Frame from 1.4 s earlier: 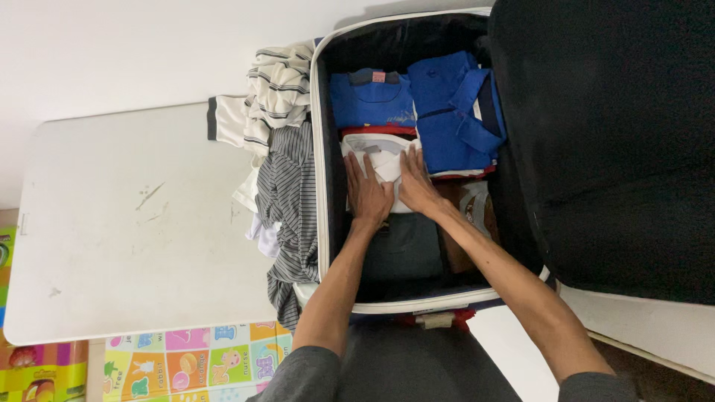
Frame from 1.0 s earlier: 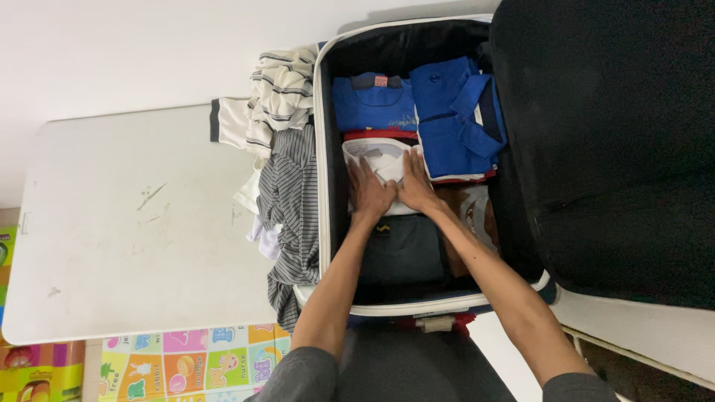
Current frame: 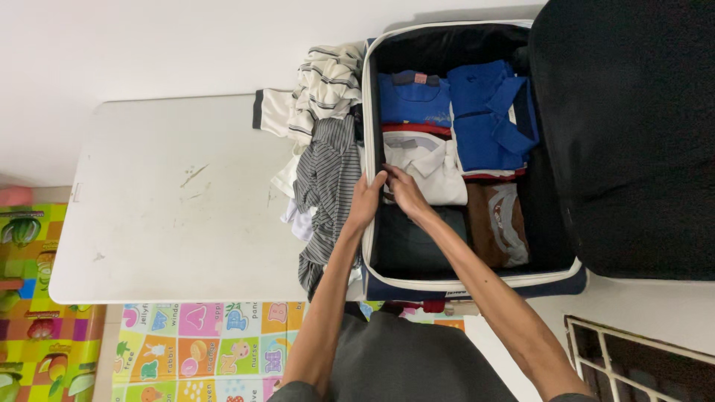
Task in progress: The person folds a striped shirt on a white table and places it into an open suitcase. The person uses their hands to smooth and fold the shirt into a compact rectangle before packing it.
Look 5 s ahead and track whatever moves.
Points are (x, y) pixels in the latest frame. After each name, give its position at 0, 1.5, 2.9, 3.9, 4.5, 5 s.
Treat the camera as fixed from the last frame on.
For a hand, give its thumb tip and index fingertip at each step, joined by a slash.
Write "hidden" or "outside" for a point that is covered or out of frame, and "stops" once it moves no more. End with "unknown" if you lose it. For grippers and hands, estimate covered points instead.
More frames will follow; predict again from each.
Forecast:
gray striped polo shirt: (330, 195) (335, 201) (303, 218) (284, 226) (300, 222) (288, 234)
left hand: (382, 174)/(383, 171) (339, 245)/(345, 223) (273, 241)/(270, 239) (235, 241)/(225, 236) (266, 238)/(272, 238) (245, 261)/(244, 243)
right hand: (391, 177)/(383, 168) (363, 211)/(365, 203) (309, 197)/(325, 186) (323, 171)/(330, 167) (322, 161)/(325, 169) (316, 226)/(324, 208)

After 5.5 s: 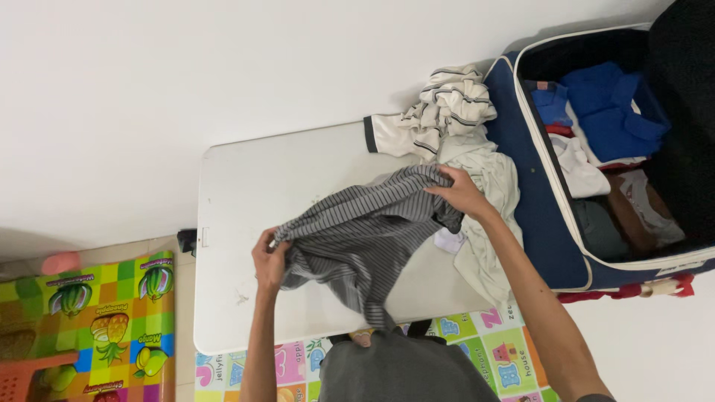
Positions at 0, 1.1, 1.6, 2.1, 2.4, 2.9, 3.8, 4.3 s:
gray striped polo shirt: (360, 232) (351, 196) (343, 222) (342, 217) (344, 220) (345, 221) (332, 227) (285, 151)
left hand: (286, 241)/(283, 228) (261, 195)/(264, 200) (282, 243)/(269, 245) (256, 269)/(250, 273) (284, 268)/(258, 276) (272, 283)/(270, 281) (243, 256)/(253, 253) (176, 155)/(189, 148)
right hand: (426, 189)/(427, 175) (432, 148)/(439, 167) (418, 212)/(423, 205) (424, 183)/(423, 189) (407, 214)/(420, 205) (422, 209)/(431, 224) (413, 186)/(425, 193) (386, 78)/(369, 80)

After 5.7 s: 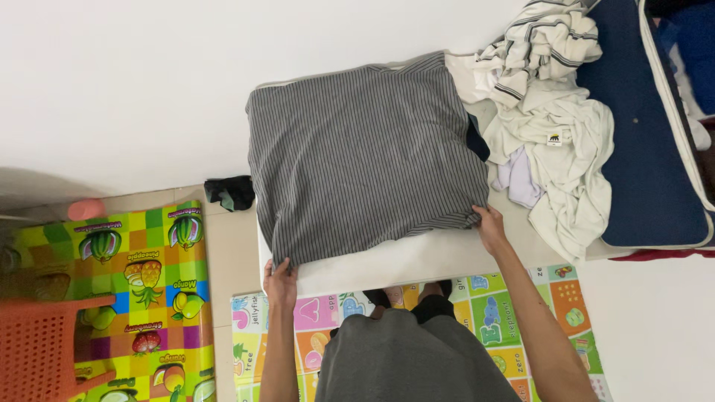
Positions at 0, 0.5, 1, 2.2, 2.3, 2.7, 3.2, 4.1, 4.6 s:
gray striped polo shirt: (363, 156) (363, 165) (366, 161) (375, 171) (374, 170) (375, 173) (370, 173) (374, 188) (371, 184)
left hand: (286, 262)/(275, 257) (282, 261)/(262, 251) (355, 276)/(339, 254) (422, 236)/(421, 232) (420, 240)/(412, 238) (373, 280)/(368, 273) (348, 277)/(327, 258) (348, 289)/(326, 269) (332, 259)/(326, 249)
right hand: (477, 206)/(473, 200) (453, 220)/(461, 212) (460, 225)/(462, 223) (481, 253)/(470, 247) (483, 255)/(468, 250) (493, 274)/(484, 274) (471, 254)/(466, 228) (482, 259)/(479, 235) (488, 246)/(484, 234)

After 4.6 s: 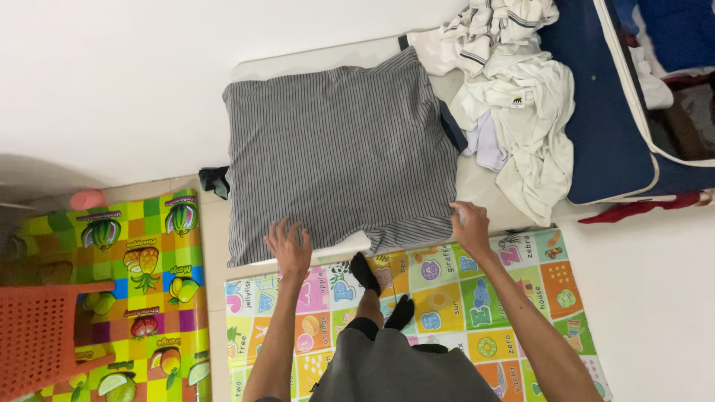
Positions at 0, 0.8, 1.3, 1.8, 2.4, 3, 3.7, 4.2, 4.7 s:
left hand: (305, 232)/(299, 223) (329, 223)/(317, 199) (330, 226)/(316, 203) (331, 218)/(315, 205) (339, 205)/(324, 182) (331, 213)/(312, 189) (261, 233)/(244, 221) (361, 229)/(338, 200) (325, 245)/(302, 221)
right hand: (456, 216)/(453, 205) (464, 145)/(470, 144) (470, 156)/(477, 155) (465, 152)/(473, 150) (382, 184)/(389, 160) (377, 189)/(389, 167) (429, 201)/(444, 179) (372, 227)/(383, 196) (442, 220)/(456, 197)

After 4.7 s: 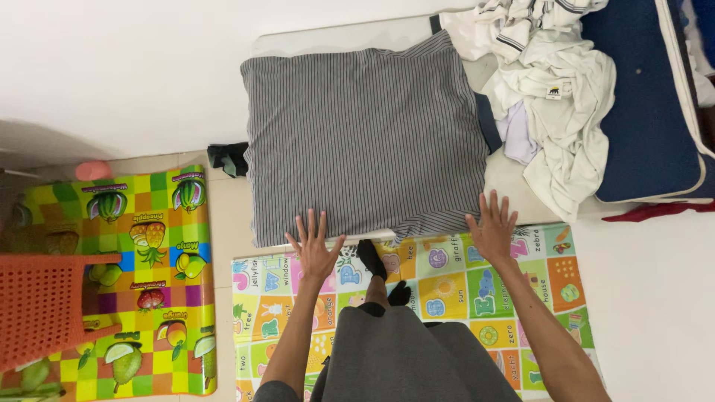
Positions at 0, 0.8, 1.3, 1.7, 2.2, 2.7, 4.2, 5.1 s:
gray striped polo shirt: (364, 143) (364, 150) (370, 147) (362, 157) (358, 165) (355, 168) (361, 161) (359, 166)
left hand: (344, 238)/(322, 212) (345, 256)/(320, 224) (330, 222)/(322, 206) (295, 211)/(288, 200) (311, 170)/(298, 148) (313, 146)/(298, 124) (361, 128)/(360, 103) (314, 116)/(290, 93)
right hand: (467, 218)/(483, 194) (481, 220)/(486, 224) (458, 193)/(464, 181) (450, 175)/(463, 155) (457, 143)/(464, 125) (449, 98)/(454, 88) (426, 14)/(423, 7) (389, 65)/(404, 52)

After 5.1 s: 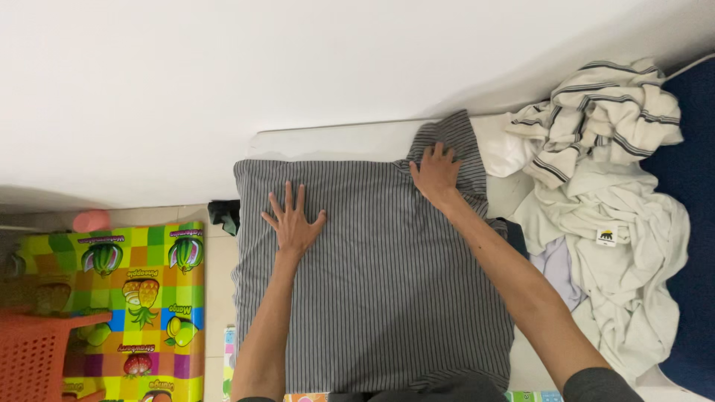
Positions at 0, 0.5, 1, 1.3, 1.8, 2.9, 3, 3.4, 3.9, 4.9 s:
gray striped polo shirt: (371, 271) (373, 275) (372, 270) (376, 270) (392, 280) (388, 280) (390, 283) (395, 280) (395, 280) (401, 294)
left hand: (324, 217)/(300, 188) (320, 211)/(298, 183) (353, 227)/(339, 198) (318, 260)/(300, 232) (351, 316)/(330, 290) (378, 382)/(360, 349) (375, 391)/(352, 358) (335, 400)/(323, 382) (312, 385)/(291, 369) (250, 386)/(242, 367)
right hand: (412, 164)/(430, 150) (407, 178)/(405, 152) (405, 220)/(414, 188) (450, 208)/(465, 182) (450, 309)/(461, 286) (473, 368)/(485, 337) (491, 369)/(508, 340) (508, 388)/(527, 365) (512, 384)/(518, 383) (531, 379)/(534, 395)

